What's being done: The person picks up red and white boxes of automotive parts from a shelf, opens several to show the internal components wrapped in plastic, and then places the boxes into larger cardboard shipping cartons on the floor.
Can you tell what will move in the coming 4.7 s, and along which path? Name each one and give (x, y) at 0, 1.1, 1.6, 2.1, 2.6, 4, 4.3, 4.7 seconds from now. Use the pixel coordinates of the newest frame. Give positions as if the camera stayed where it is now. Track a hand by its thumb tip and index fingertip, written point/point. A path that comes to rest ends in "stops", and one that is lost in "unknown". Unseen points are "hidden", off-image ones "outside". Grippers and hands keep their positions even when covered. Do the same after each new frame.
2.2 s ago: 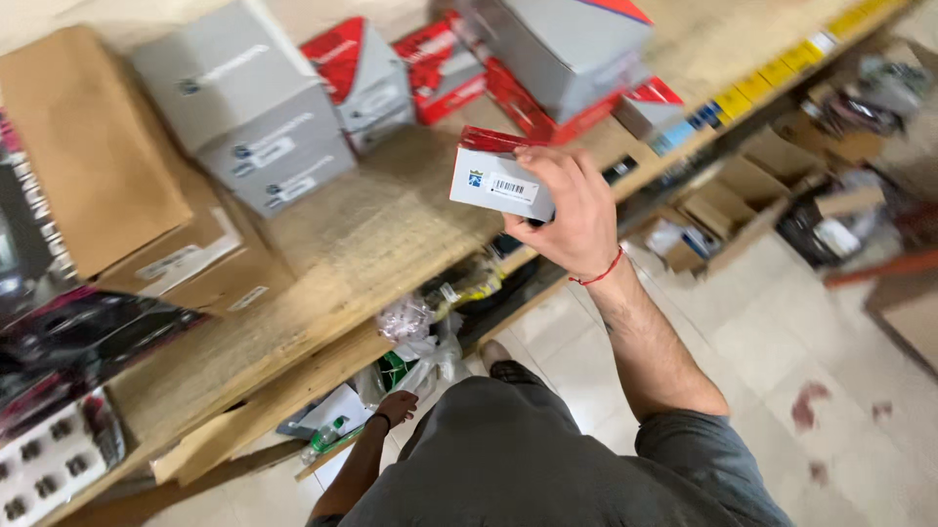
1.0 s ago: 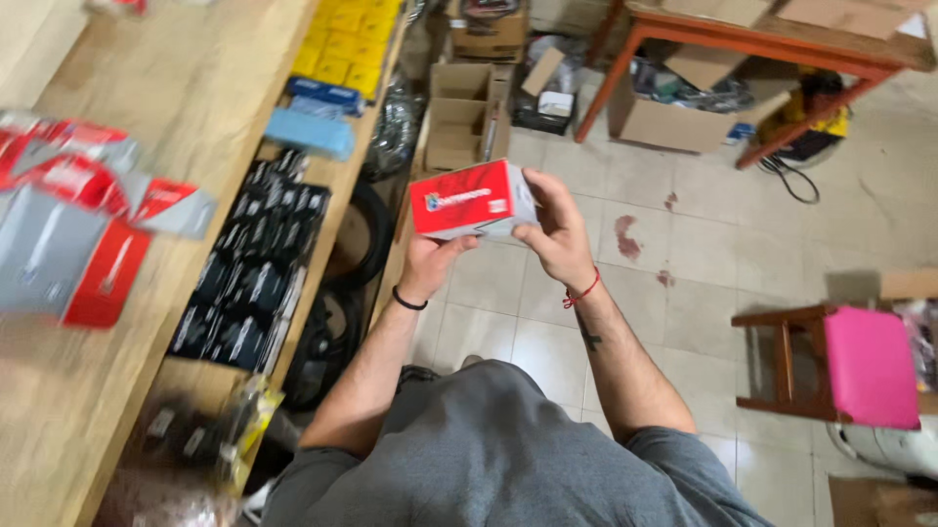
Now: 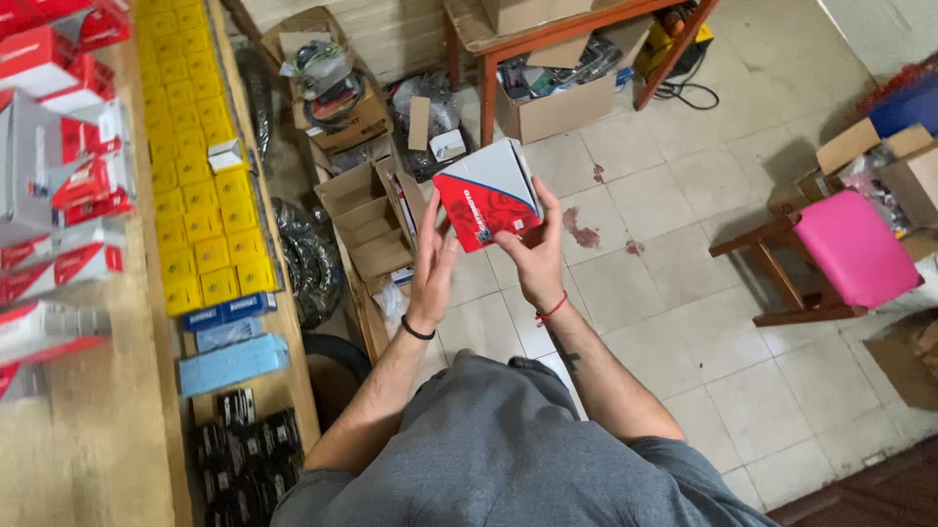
small red and grey parts box: (488, 195) (585, 12) outside outside outside outside outside outside
left hand: (453, 239)/(435, 188) (587, 44)/outside (613, 15)/outside outside outside outside outside outside
right hand: (503, 233)/(545, 178) (565, 67)/outside (598, 16)/outside outside outside outside outside outside

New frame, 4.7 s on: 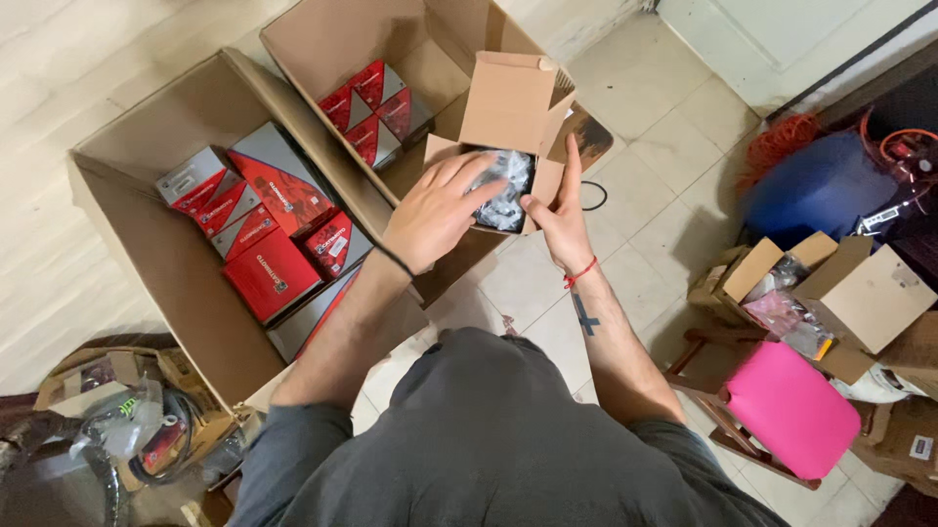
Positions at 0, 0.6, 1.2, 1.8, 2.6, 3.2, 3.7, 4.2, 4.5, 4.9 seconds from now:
small red and grey parts box: (495, 184) (474, 158) (477, 146) (492, 132) (495, 126) (489, 129) (475, 143) (490, 133) (472, 140) (466, 145)
plastic-wrapped dark part with yellow-green wire: (500, 189) (485, 162) (493, 137) (449, 110) (468, 106) (497, 122) (490, 145) (490, 139) (490, 139) hidden
left hand: (471, 219)/(504, 185) (457, 194)/(491, 149) (472, 153)/(484, 134) (414, 115)/(439, 115) (475, 123)/(438, 101) (485, 134)/(467, 110) (472, 152)/(475, 122) (381, 117)/(389, 103) (469, 143)/(432, 130) (476, 144)/(419, 120)
right hand: (527, 197)/(575, 136) (519, 153)/(545, 97) (523, 136)/(516, 110) (516, 127)/(529, 98) (515, 121)/(523, 95) (516, 127)/(522, 104) (502, 146)/(513, 109) (525, 126)/(522, 118) (530, 109)/(516, 113) (488, 149)/(483, 123)

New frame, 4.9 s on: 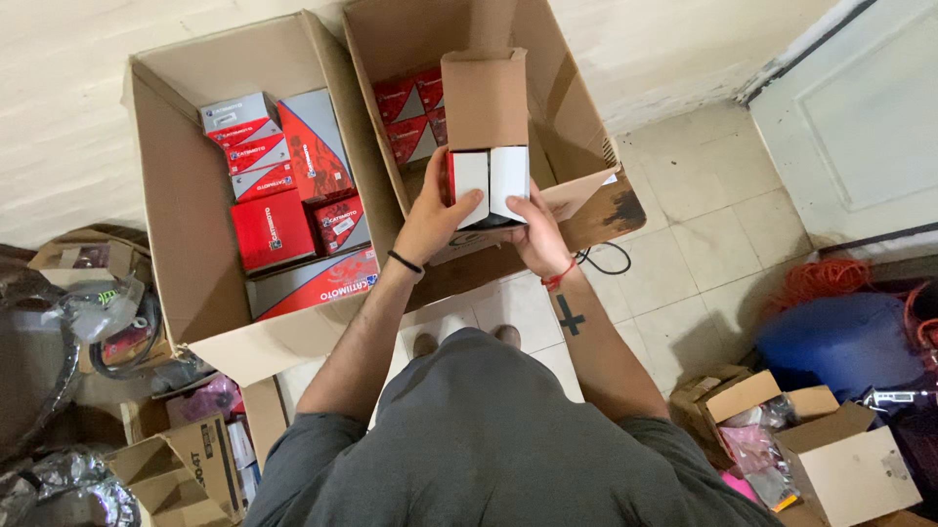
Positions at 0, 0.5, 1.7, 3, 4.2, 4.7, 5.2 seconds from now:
small red and grey parts box: (488, 183) (498, 184) (511, 179) (437, 75) (399, 107) (401, 117) (399, 117)
left hand: (493, 189)/(450, 144) (487, 207)/(490, 165) (513, 208)/(475, 174) (404, 204)/(382, 165) (406, 214)/(386, 180) (404, 211)/(389, 179) (406, 201)/(388, 169)
right hand: (508, 194)/(515, 166) (517, 184)/(510, 176) (544, 218)/(585, 129) (450, 110)/(458, 21) (408, 120)/(415, 72) (409, 117)/(423, 97) (430, 61)/(430, 78)

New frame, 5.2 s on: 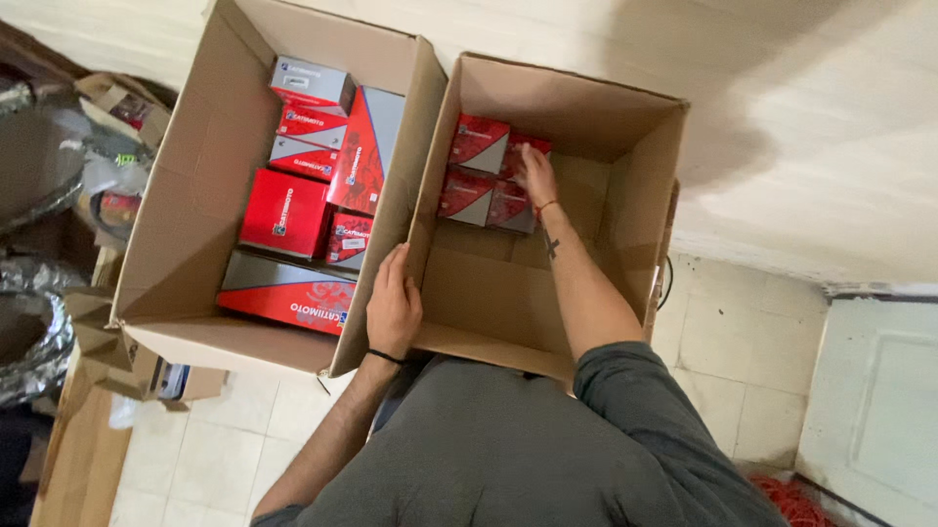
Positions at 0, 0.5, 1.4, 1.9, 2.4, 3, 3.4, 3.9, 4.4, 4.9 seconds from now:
left hand: (409, 281)/(408, 244) (415, 284)/(423, 261) (377, 474)/(376, 458) outside outside outside outside outside outside outside
right hand: (524, 138)/(519, 144) (523, 328)/(514, 306) (492, 433)/(487, 422) (452, 427)/(450, 423) (351, 474)/(333, 479) (228, 512)/(230, 512) outside outside outside outside

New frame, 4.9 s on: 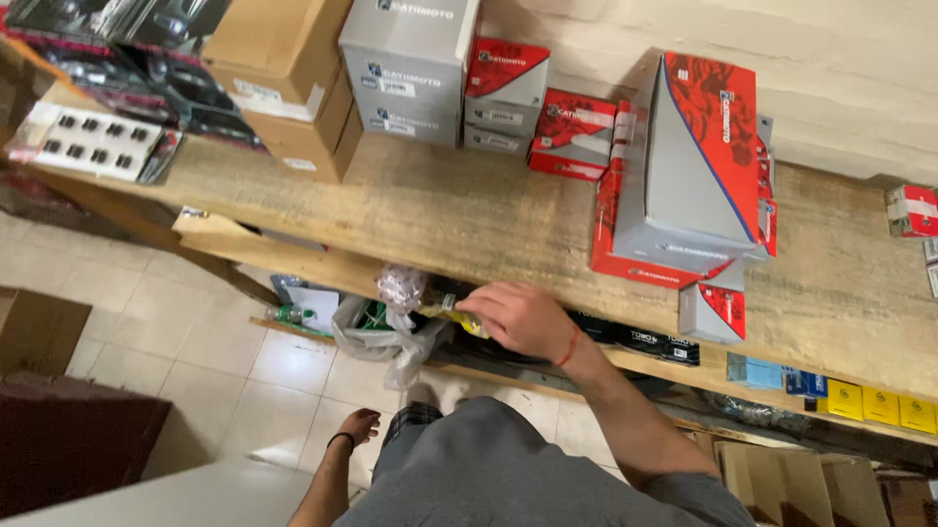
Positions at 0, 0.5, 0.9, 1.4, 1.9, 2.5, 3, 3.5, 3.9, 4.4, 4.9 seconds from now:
small red and grey parts box: (507, 82) (507, 82) (518, 93) (517, 134) (522, 199) (702, 460) outside outside outside outside outside
left hand: (382, 410)/(385, 414) (351, 384)/(361, 376) (354, 350)/(361, 349) (369, 352)/(377, 358) (377, 354)/(376, 360) (509, 411)/(510, 406) outside outside outside outside outside
right hand: (478, 314)/(459, 308) (495, 156)/(487, 132) (501, 151)/(509, 72) (517, 174)/(515, 129) (532, 236)/(547, 200) (692, 497)/(765, 496) outside outside outside outside outside

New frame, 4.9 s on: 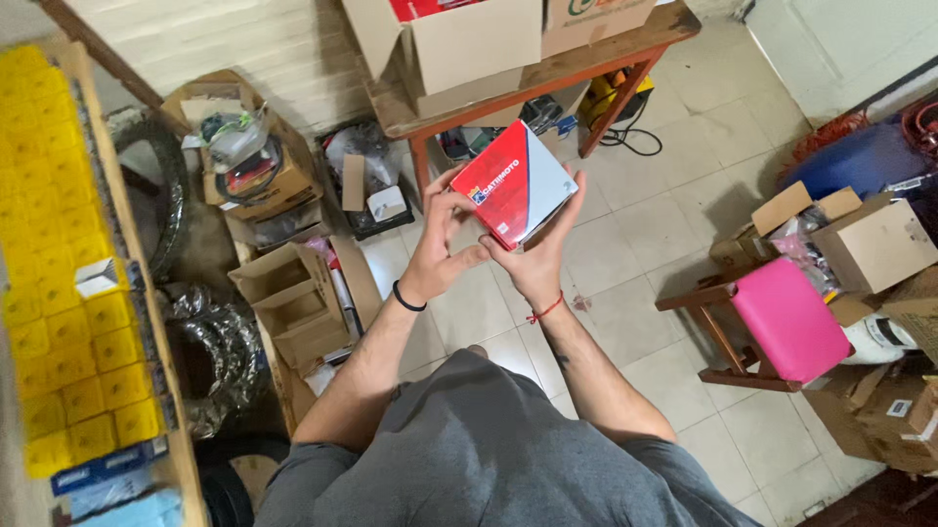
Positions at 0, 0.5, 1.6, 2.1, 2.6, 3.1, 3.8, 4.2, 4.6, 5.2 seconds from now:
small red and grey parts box: (514, 184) (548, 116) outside outside outside outside outside outside outside outside
plastic-wrapped round metal part: hidden hidden (606, 0) outside outside outside outside outside outside outside
left hand: (490, 252)/(472, 201) (550, 166)/(545, 83) outside outside outside outside outside outside outside outside
right hand: (480, 240)/(588, 176) (540, 167)/(596, 108) (567, 35)/outside outside outside outside outside outside outside outside

